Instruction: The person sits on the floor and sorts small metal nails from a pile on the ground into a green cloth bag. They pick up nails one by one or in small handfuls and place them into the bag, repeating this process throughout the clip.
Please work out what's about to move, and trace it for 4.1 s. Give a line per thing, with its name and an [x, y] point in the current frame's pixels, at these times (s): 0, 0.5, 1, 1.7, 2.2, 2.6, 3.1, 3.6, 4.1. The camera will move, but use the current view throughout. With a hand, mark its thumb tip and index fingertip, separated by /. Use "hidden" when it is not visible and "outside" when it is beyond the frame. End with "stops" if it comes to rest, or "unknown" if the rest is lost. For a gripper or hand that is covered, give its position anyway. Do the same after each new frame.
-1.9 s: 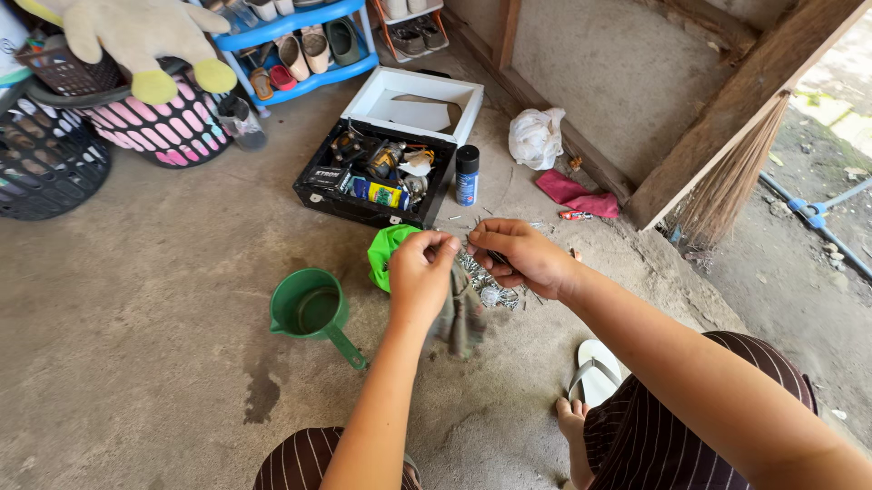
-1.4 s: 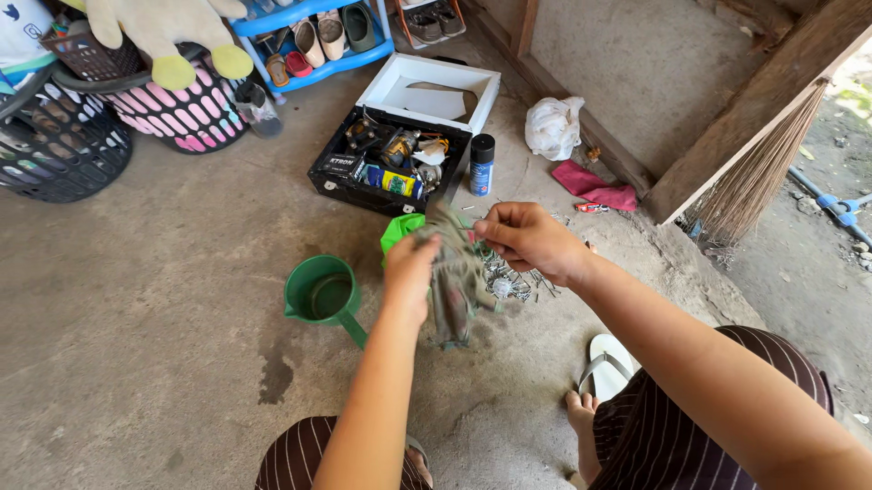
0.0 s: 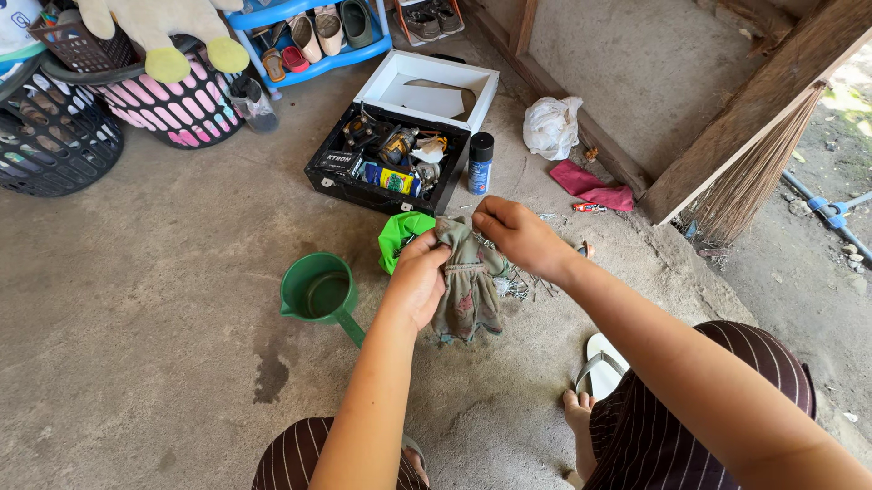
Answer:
grey-green patterned rag: [466, 280] [455, 287] [451, 273] [451, 288] [449, 290] [439, 292] [392, 298] [422, 288] [476, 281]
small handful of nails: hidden hidden hidden hidden hidden hidden hidden [496, 244] [516, 227]
small metal nail: [473, 227] [467, 222] [462, 217] [489, 195] [475, 199] [465, 201] hidden hidden hidden
left hand: [449, 243]/[462, 228] [450, 242]/[447, 236] [437, 238]/[433, 228] [446, 244]/[442, 236] [438, 241]/[427, 237] [419, 246]/[410, 242] [379, 254]/[372, 252] [410, 236]/[425, 233] [501, 211]/[495, 194]
right hand: [474, 220]/[477, 227] [463, 236]/[462, 229] [466, 203]/[469, 204] [492, 182]/[492, 192] [448, 234]/[449, 231] [474, 200]/[475, 209] [465, 210]/[464, 232] [480, 237]/[467, 227] [505, 173]/[484, 211]

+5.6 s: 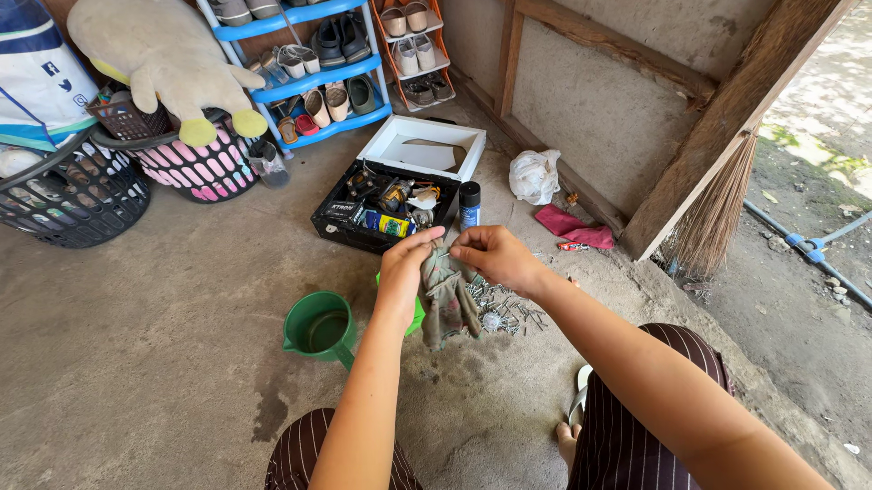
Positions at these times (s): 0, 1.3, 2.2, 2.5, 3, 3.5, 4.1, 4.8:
grey-green patterned rag: [447, 289] [445, 303] [442, 299] [437, 297] [438, 288] [438, 290] [430, 340] [420, 349]
small metal nail: [444, 250] hidden hidden hidden [439, 224] [442, 242] [446, 263] [434, 285]
left hand: [428, 245]/[442, 231] [428, 251]/[414, 229] [430, 245]/[423, 221] [426, 248]/[411, 230] [410, 233]/[407, 231] [419, 253]/[417, 228] [446, 270]/[452, 277] [424, 269]/[428, 275]
right hand: [454, 253]/[455, 263] [447, 252]/[450, 245] [439, 249]/[442, 255] [441, 250]/[444, 249] [448, 232]/[451, 238] [440, 252]/[443, 243] [458, 273]/[450, 265] [443, 291]/[444, 283]

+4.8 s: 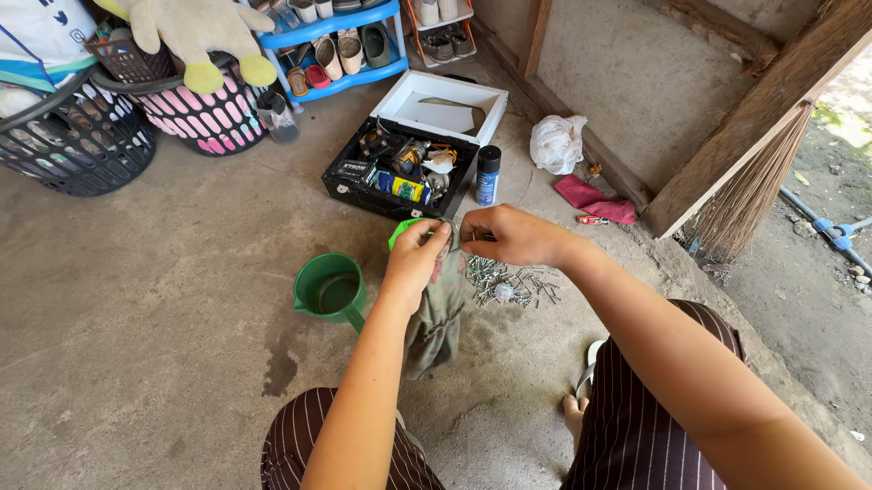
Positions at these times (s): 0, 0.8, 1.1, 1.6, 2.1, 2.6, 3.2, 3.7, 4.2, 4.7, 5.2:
grey-green patterned rag: [437, 310] [392, 310] [384, 297] [406, 298] [425, 315] [449, 301] [457, 283] [467, 273] [462, 281] [452, 303] [453, 297]
small handful of nails: hidden hidden hidden [446, 240] [466, 236] [511, 227] hidden hidden hidden hidden hidden
small metal nail: hidden hidden hidden hidden [441, 237] [471, 213] [460, 230] [466, 211] [460, 231] hidden hidden
left hand: [446, 228]/[449, 235] [389, 259]/[395, 265] [381, 252]/[386, 257] [399, 241]/[403, 248] [451, 245]/[450, 231] [460, 220]/[459, 219] [436, 207]/[449, 203] [451, 225]/[453, 189] [448, 229]/[455, 203] [457, 255]/[464, 230] [451, 243]/[452, 226]
right hand: [467, 252]/[467, 244] [476, 222]/[483, 234] [449, 220]/[451, 230] [438, 225]/[426, 215] [452, 207]/[430, 213] [490, 204]/[484, 219] [472, 231]/[472, 236] [473, 209]/[474, 217] [474, 236]/[476, 233] [473, 258]/[470, 254] [471, 258]/[470, 254]

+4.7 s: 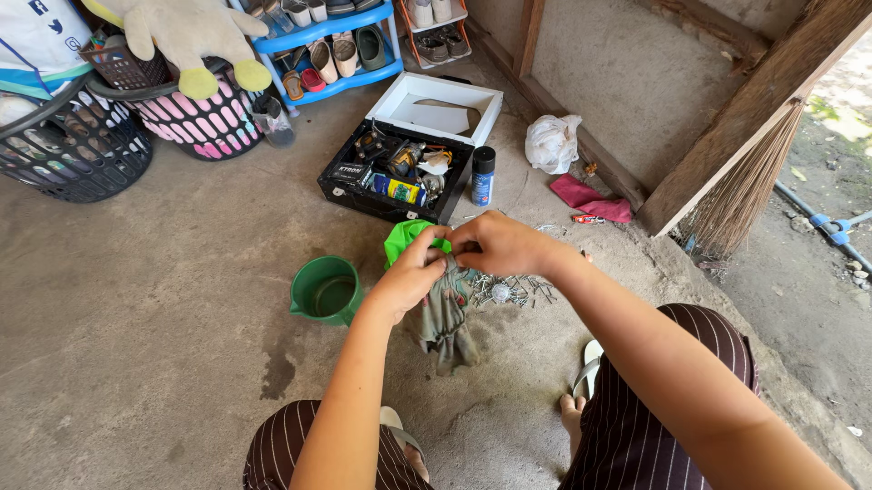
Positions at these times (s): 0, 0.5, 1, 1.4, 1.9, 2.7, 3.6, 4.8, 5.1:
grey-green patterned rag: [444, 308] [445, 302] [445, 308] [438, 305] [416, 300] [404, 295] [438, 331] [426, 313] [468, 290]
small handful of nails: hidden hidden hidden hidden hidden [447, 239] [484, 263] hidden hidden
left hand: [448, 260]/[455, 235] [442, 249]/[443, 232] [445, 259]/[448, 241] [433, 253]/[431, 240] [398, 252]/[404, 239] [394, 231]/[410, 240] [477, 260]/[471, 250] [419, 264]/[411, 242] [442, 251]/[441, 226]
right hand: [463, 263]/[460, 259] [461, 264]/[460, 259] [460, 260]/[461, 254] [463, 256]/[465, 252] [463, 232]/[478, 245] [437, 204]/[418, 225] [469, 214]/[447, 234] [466, 229]/[468, 237] [461, 256]/[463, 255]

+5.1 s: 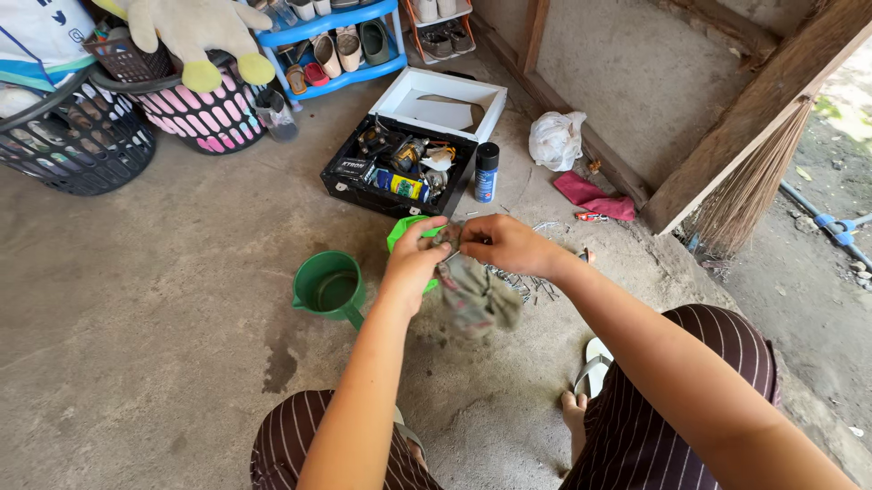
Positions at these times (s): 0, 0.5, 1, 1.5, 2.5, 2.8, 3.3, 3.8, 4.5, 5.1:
grey-green patterned rag: [471, 286] [443, 290] [465, 299] [430, 301] [405, 299] [412, 308] [426, 317] [431, 315] [439, 310] [429, 275]
small metal nail: [452, 253] [459, 241] [465, 229] [446, 254] hidden hidden hidden hidden hidden hidden
left hand: [446, 247]/[445, 222] [449, 243]/[455, 233] [442, 245]/[436, 231] [440, 251]/[434, 242] [397, 253]/[397, 248] [403, 241]/[417, 249] [451, 262]/[445, 250] [428, 229]/[429, 231] [441, 231]/[442, 233] [427, 243]/[451, 220]
right hand: [465, 252]/[467, 251] [461, 244]/[466, 245] [476, 220]/[479, 228] [460, 257]/[457, 252] [457, 238]/[449, 243] [481, 228]/[460, 226] [482, 223]/[445, 216] [458, 238]/[449, 246] [447, 248]/[452, 248] [459, 258]/[461, 259]

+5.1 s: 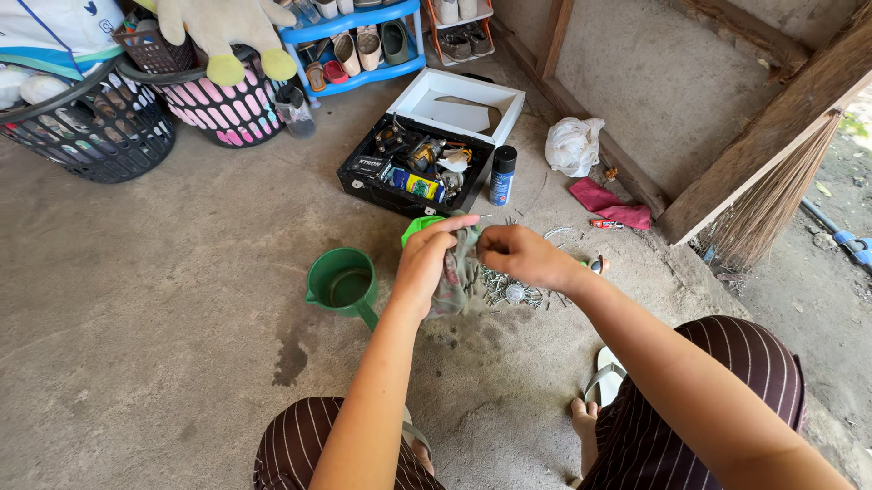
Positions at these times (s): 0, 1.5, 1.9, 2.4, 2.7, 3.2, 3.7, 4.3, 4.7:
grey-green patterned rag: [451, 276] [469, 300] [460, 295] [471, 308] [460, 300] [448, 299] [406, 297] [424, 301] [439, 297]
left hand: [451, 244]/[475, 222] [461, 249]/[459, 224] [461, 247]/[457, 220] [468, 258]/[465, 226] [464, 249]/[456, 222] [439, 252]/[428, 225] [412, 262]/[404, 240] [426, 252]/[419, 226] [444, 252]/[437, 225]
right hand: [482, 260]/[483, 261] [478, 245]/[475, 244] [487, 235]/[482, 236] [482, 249]/[481, 245] [490, 243]/[489, 241] [481, 229]/[481, 235] [481, 233]/[481, 244] [484, 237]/[457, 228] [488, 243]/[467, 233]

